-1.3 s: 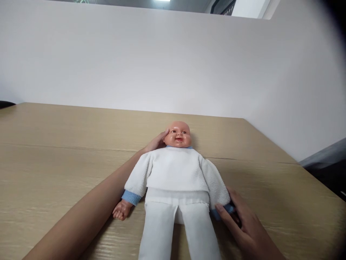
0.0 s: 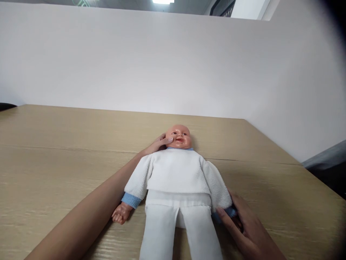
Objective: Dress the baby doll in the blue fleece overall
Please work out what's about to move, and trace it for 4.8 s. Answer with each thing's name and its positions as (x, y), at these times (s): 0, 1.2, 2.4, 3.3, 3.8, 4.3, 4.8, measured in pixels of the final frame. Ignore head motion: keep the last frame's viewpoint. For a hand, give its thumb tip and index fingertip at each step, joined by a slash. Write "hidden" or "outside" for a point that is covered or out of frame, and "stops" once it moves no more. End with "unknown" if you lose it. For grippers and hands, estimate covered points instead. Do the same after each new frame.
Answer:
baby doll in white outfit: (178, 177) (178, 175) (177, 189) stops
left hand: (174, 138)/(180, 135) (173, 137)/(176, 135) outside outside unknown

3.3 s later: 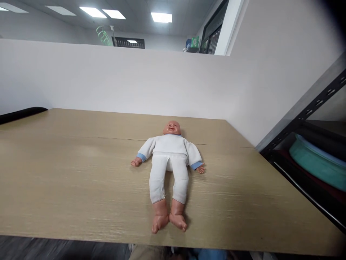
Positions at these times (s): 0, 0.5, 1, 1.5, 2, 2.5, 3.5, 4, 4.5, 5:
blue fleece overall: hidden outside (205, 243) (189, 154) (183, 148) (173, 149) (177, 150) (176, 152) (173, 152) (176, 161)
left hand: (182, 181)/(196, 176) (178, 244)/(192, 196) (193, 237)/(194, 179) (216, 115)/(203, 114) (180, 144)/(178, 136) (179, 129)/(179, 128) (167, 149)/(169, 138) unknown

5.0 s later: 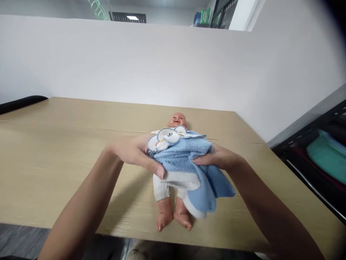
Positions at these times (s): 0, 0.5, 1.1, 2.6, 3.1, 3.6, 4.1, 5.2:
blue fleece overall: (184, 165) (179, 196) (174, 185) (171, 196) (173, 195) (173, 198) (170, 191) (169, 178)
left hand: (161, 189)/(171, 172) (171, 203)/(172, 197) (166, 177)/(165, 172) (158, 191)/(159, 182) (161, 190)/(161, 189) (161, 196)/(160, 195) (157, 192)/(154, 176) (153, 175)/(155, 164)
right hand: (191, 166)/(173, 146) (186, 198)/(183, 190) (175, 177)/(173, 170) (172, 194)/(169, 190) (168, 187)/(172, 185) (171, 192)/(175, 187) (171, 190)/(169, 181) (171, 185)/(168, 170)

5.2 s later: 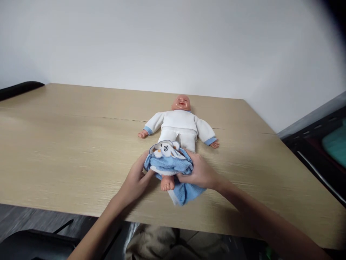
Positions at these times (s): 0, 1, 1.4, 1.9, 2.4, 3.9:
blue fleece overall: (173, 168) (181, 166) (182, 169) (184, 168) (186, 168) (187, 159)
left hand: (157, 164)/(159, 153) (160, 142)/(160, 145) (192, 157)/(184, 151) (195, 158)/(193, 154) (193, 163)/(199, 160) (171, 176)/(190, 168)
right hand: (176, 174)/(172, 159) (196, 161)/(188, 152) (196, 153)/(192, 149) (197, 168)/(194, 165) (201, 171)/(202, 170) (207, 158)/(197, 162)

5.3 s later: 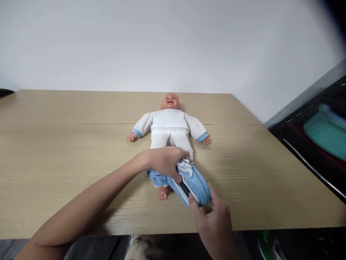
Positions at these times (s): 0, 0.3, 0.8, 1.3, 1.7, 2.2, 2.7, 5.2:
baby doll in white outfit: (170, 123) (170, 123) (170, 123) (170, 123) (170, 123) (170, 123) (170, 127) (171, 133)
blue fleece overall: (184, 182) (186, 182) (184, 179) (183, 168) (179, 167) (173, 158) (175, 163) (172, 160)
left hand: (179, 181)/(183, 167) (181, 183)/(184, 167) (179, 185)/(185, 165) (179, 178)/(184, 160) (173, 174)/(177, 156) (158, 148)/(157, 148) (157, 149)/(154, 149) (148, 141)/(151, 141)
right hand: (190, 193)/(195, 185) (198, 195)/(198, 184) (196, 186)/(194, 176) (196, 175)/(198, 164) (195, 177)/(194, 166) (190, 143)/(190, 145) (190, 139)/(189, 143) (193, 139)/(192, 141)

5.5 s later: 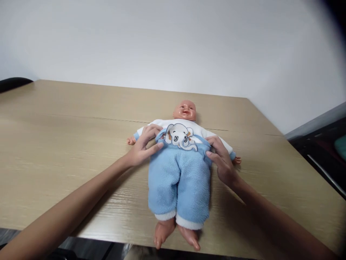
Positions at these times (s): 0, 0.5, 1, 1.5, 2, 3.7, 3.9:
left hand: (163, 142)/(162, 142) (162, 139)/(160, 143) (164, 136)/(166, 135) (161, 139)/(162, 141) (161, 138)/(159, 142) (157, 132)/(157, 134) (156, 133)/(157, 135)
right hand: (206, 151)/(206, 152) (202, 144)/(206, 152) (208, 139)/(202, 139) (209, 139)/(205, 139) (209, 139)/(206, 144) (155, 128)/(148, 126) (151, 130)/(148, 128)

